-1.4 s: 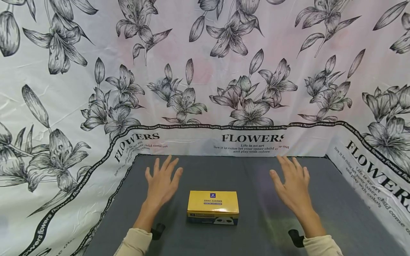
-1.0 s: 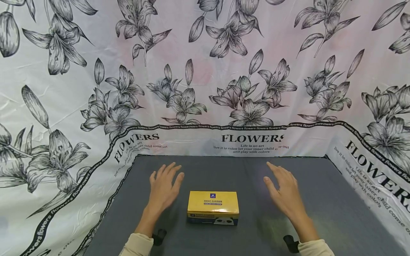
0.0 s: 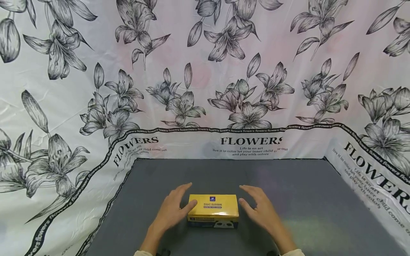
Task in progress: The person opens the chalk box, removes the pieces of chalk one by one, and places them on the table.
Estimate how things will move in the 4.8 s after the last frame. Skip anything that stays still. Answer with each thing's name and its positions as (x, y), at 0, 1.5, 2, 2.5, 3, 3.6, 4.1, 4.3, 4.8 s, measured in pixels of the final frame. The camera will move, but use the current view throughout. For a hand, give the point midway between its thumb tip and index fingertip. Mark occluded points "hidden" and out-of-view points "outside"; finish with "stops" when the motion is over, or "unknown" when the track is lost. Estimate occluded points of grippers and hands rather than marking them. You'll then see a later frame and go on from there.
left hand: (198, 191) (202, 202) (201, 203) (200, 205) (201, 208) stops
right hand: (242, 192) (219, 206) (219, 207) (219, 207) (221, 206) (220, 203) (228, 195) (235, 198) (244, 213)

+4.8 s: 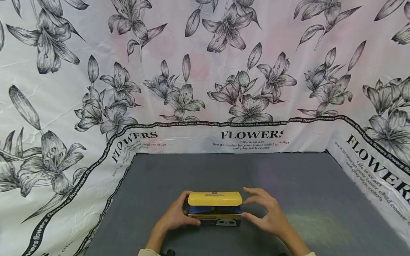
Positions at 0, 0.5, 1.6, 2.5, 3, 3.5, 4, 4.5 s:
left hand: (201, 205) (201, 205) (201, 205) (201, 205) (201, 205) (202, 205) (196, 197) (210, 199)
right hand: (245, 209) (243, 209) (237, 186) (235, 180) (235, 185) (234, 181) (235, 186) (227, 199)

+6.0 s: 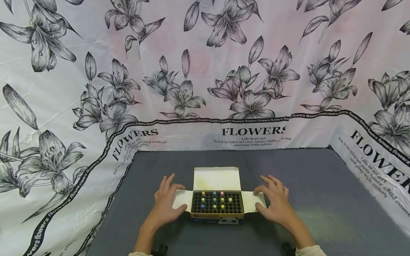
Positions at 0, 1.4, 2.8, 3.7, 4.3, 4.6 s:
left hand: (189, 195) (189, 203) (199, 196) stops
right hand: (258, 198) (242, 203) (241, 195) (227, 200) stops

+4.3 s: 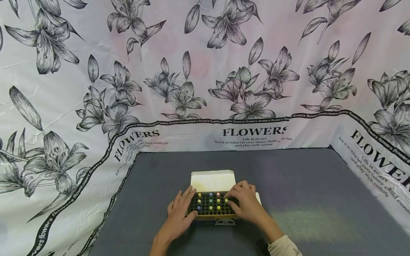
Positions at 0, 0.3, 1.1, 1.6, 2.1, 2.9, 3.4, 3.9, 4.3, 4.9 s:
pale yellow-green chalk stick: (226, 201) (226, 200) (226, 198) (227, 196) (240, 190) (275, 197) (280, 208) (277, 219) (277, 224) (279, 224)
right hand: (229, 200) (229, 199) (228, 196) (231, 190) (244, 183) (278, 188) (280, 198) (275, 208) (274, 213) (275, 206)

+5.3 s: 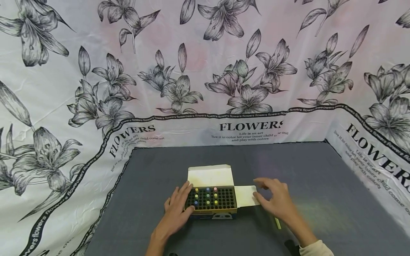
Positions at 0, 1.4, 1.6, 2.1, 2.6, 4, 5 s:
bright yellow chalk stick: (216, 203) (216, 203) (216, 203) (216, 203) (216, 202) (220, 194) (248, 189)
right hand: (256, 186) (222, 198) (221, 200) (218, 202) (218, 202) (225, 186) (252, 179)

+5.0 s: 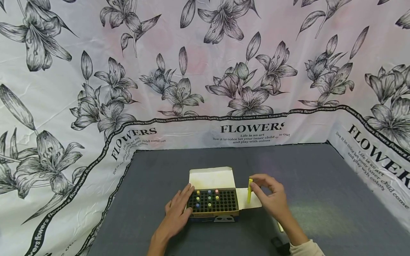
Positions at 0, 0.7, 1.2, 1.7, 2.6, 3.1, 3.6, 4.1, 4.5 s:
bright yellow chalk stick: (250, 191) (270, 195) (283, 203) (284, 214) (285, 221) stops
right hand: (253, 181) (273, 184) (282, 191) (281, 201) (280, 208) (281, 205) (271, 188) (253, 183) (240, 187)

